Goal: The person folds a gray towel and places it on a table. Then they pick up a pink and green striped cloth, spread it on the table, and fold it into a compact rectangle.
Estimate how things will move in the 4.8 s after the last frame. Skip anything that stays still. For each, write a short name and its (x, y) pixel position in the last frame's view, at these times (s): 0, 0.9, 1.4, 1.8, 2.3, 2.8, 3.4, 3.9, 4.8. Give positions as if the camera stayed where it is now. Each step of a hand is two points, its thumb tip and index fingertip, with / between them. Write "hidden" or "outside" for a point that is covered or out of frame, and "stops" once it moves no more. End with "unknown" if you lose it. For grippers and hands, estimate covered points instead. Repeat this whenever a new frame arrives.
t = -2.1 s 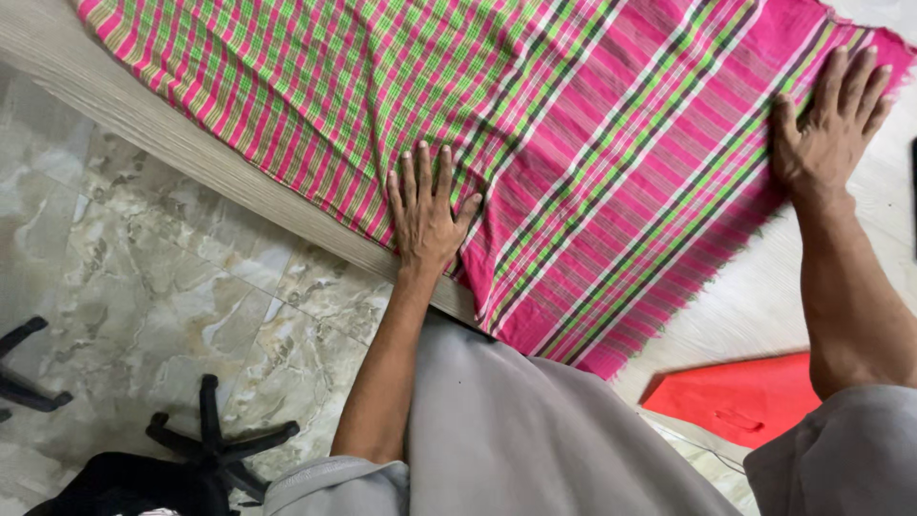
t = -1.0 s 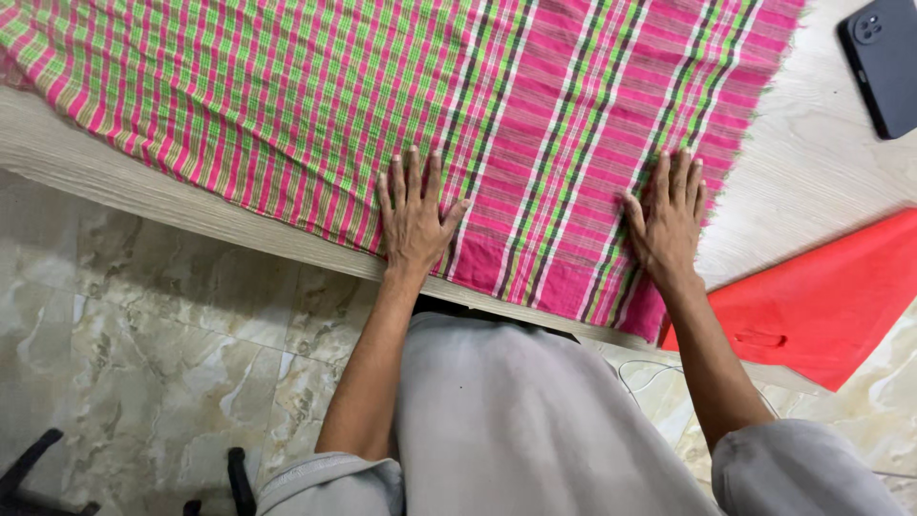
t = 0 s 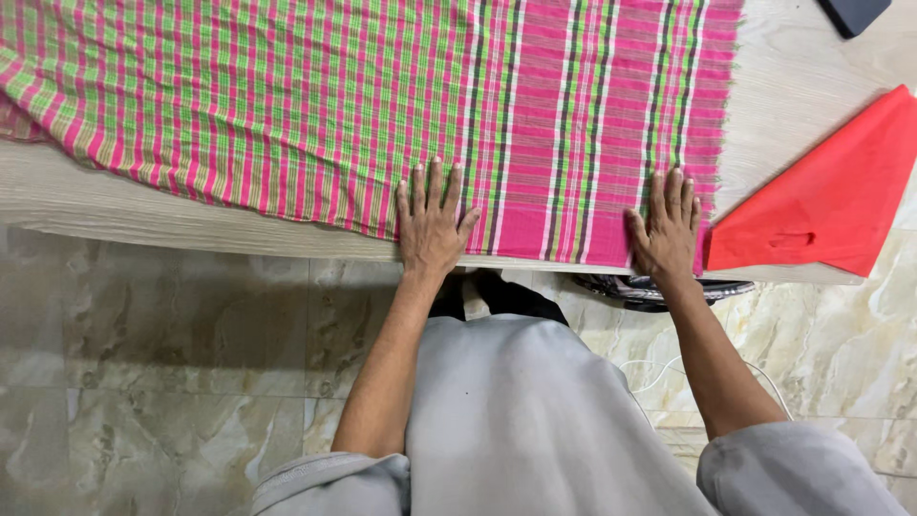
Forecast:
pink and green striped cloth: (365, 100) (382, 100) (390, 98) outside outside outside outside outside outside
left hand: (479, 212)/(456, 166) (528, 246)/(523, 198) (528, 242)/(523, 196) (511, 236)/(507, 207) (255, 295)/(248, 289) outside outside outside outside
right hand: (632, 213)/(661, 175) (607, 224)/(636, 185) (610, 239)/(640, 201) (592, 230)/(618, 195) (326, 267)/(327, 258) (27, 313)/(28, 302) outside outside outside

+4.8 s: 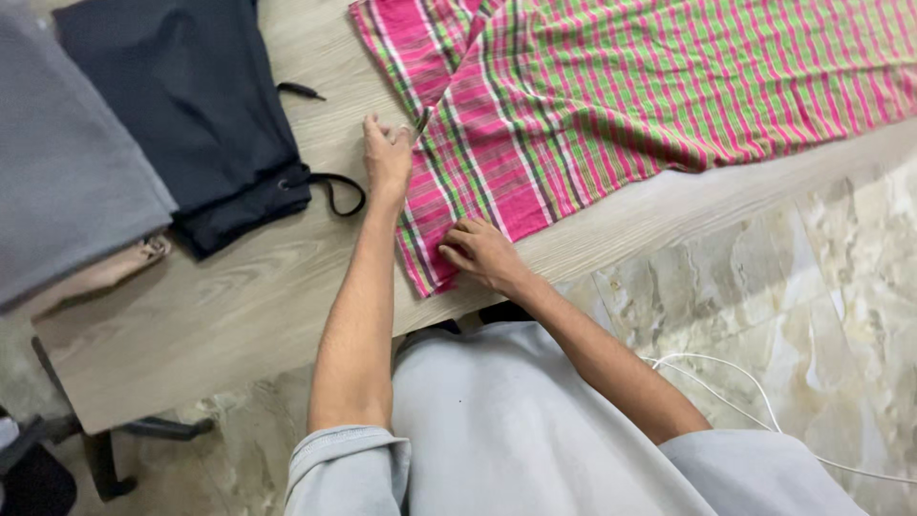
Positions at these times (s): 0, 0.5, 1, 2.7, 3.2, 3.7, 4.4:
pink and green striped cloth: (616, 93) (600, 119) (588, 120) (563, 146) (564, 140) (537, 134) (532, 150)
left hand: (404, 129)/(373, 111) (386, 73)/(394, 76) (311, 24)/(302, 9) outside outside outside (370, 61)/(357, 13)
right hand: (443, 252)/(447, 243) (428, 248)/(440, 239) (444, 245)/(449, 234) (453, 266)/(449, 254) (432, 265)/(450, 253) (424, 277)/(428, 269) (424, 244)/(456, 202)

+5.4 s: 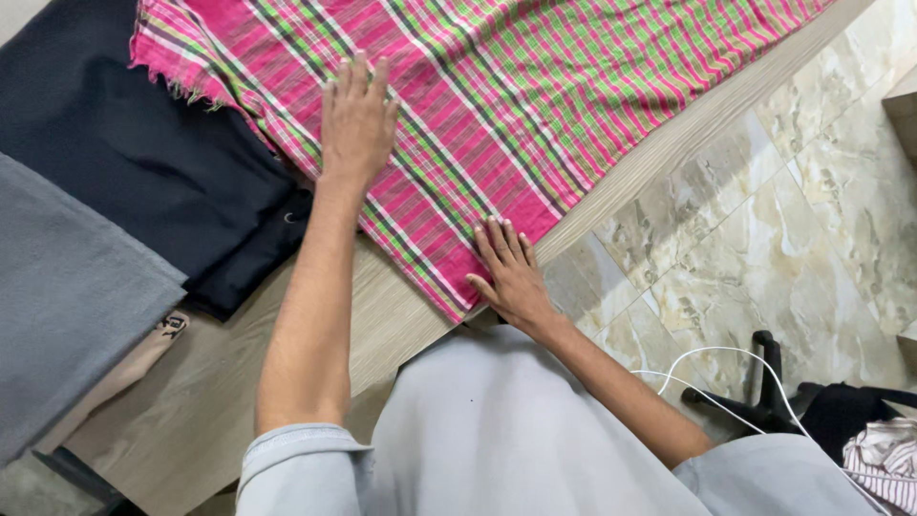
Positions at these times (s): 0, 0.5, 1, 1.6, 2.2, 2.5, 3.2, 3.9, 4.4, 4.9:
pink and green striped cloth: (494, 93) (422, 65) (422, 65) outside outside outside outside outside outside outside
left hand: (396, 100)/(379, 57) (599, 127)/(602, 88) (710, 40)/(717, 4) (712, 48)/(697, 9) (736, 41)/(712, 1) (735, 48)/(712, 7) (758, 20)/outside outside outside outside
right hand: (470, 275)/(481, 227) (633, 244)/(638, 206) (750, 124)/(768, 86) outside outside outside outside outside outside outside

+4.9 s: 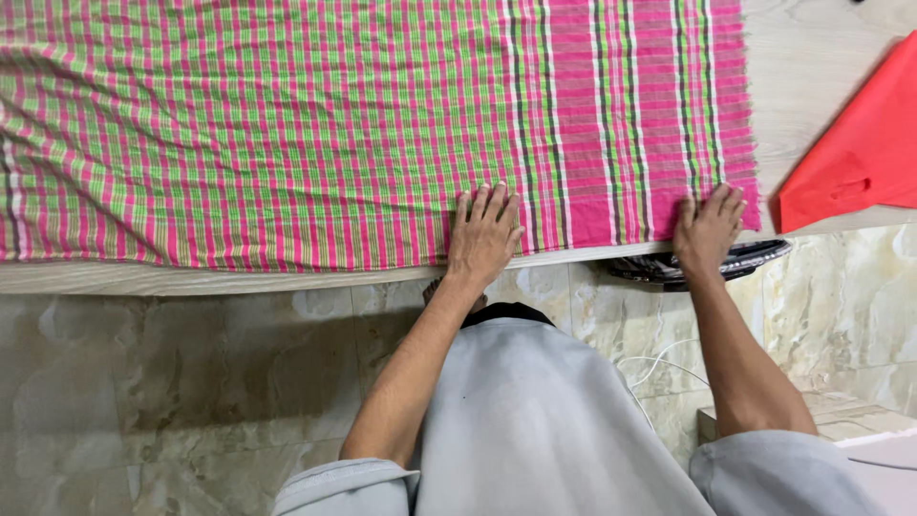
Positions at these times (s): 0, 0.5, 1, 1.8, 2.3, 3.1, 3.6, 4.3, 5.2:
pink and green striped cloth: (358, 122) (374, 103) (412, 84) (428, 65) (433, 65) (439, 63) (436, 69) (416, 68) (424, 135)
left hand: (518, 232)/(512, 196) (531, 195)/(519, 153) (549, 114)/(538, 77) outside outside outside outside (599, 131)/(589, 93) (577, 215)/(559, 176)
right hand: (684, 192)/(727, 180) (598, 159)/(624, 113) (696, 82)/(729, 50) outside outside outside outside (653, 116)/(672, 78) (703, 183)/(723, 150)

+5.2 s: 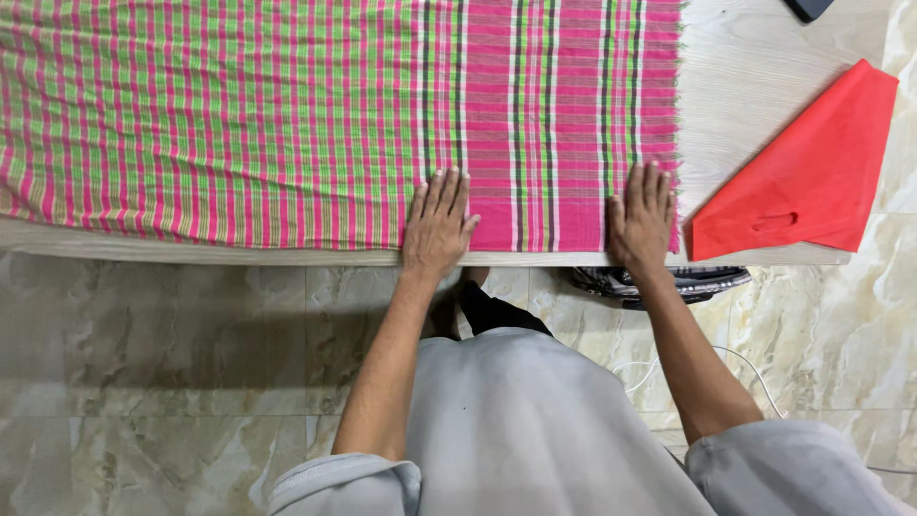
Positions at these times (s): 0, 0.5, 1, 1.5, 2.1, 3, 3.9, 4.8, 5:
pink and green striped cloth: (315, 115) (323, 155) (323, 155) (323, 155) (323, 155) (323, 155) (323, 155) (175, 93) (160, 84)
left hand: (477, 217)/(461, 174) (442, 267)/(421, 226) (374, 271)/(341, 236) (378, 278)/(347, 246) (458, 278)/(437, 241) (193, 326)/(156, 300) outside outside outside
right hand: (614, 198)/(641, 166) (531, 245)/(552, 207) (626, 261)/(668, 238) (628, 271)/(664, 244) (585, 273)/(611, 235) (325, 279)/(327, 235) (18, 185)/(7, 136) (6, 166)/(21, 118) (8, 169)/(26, 120)

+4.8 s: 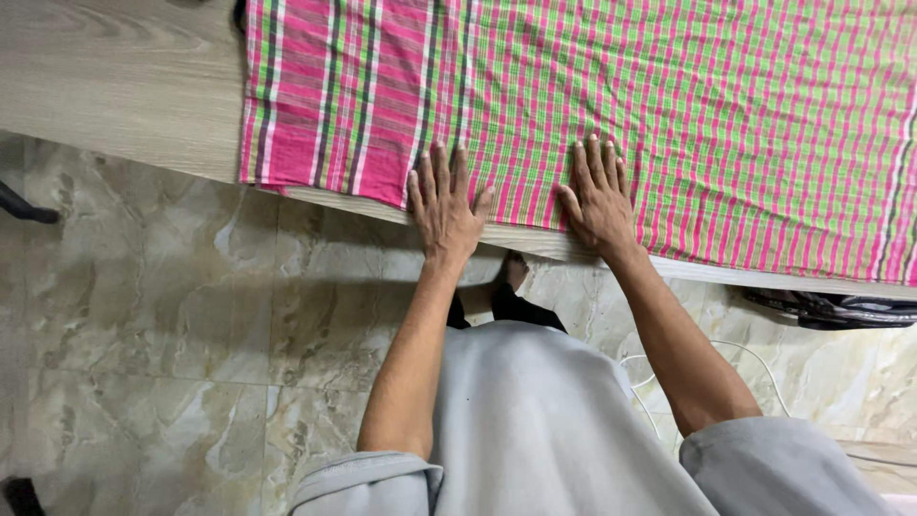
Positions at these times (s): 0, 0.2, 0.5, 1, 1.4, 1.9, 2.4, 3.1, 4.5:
left hand: (491, 190)/(457, 146) (442, 174)/(399, 136) (276, 174)/(225, 161) (471, 158)/(471, 115) (336, 142)/(289, 118) (453, 153)/(445, 111) (297, 150)/(247, 136) (504, 184)/(489, 142) (507, 178)/(495, 136)
right hand: (561, 186)/(582, 143) (561, 189)/(583, 145) (562, 189)/(584, 146) (515, 177)/(536, 133) (507, 186)/(532, 143) (508, 186)/(531, 143) (508, 187)/(531, 144) (516, 188)/(539, 146) (802, 241)/(845, 236)

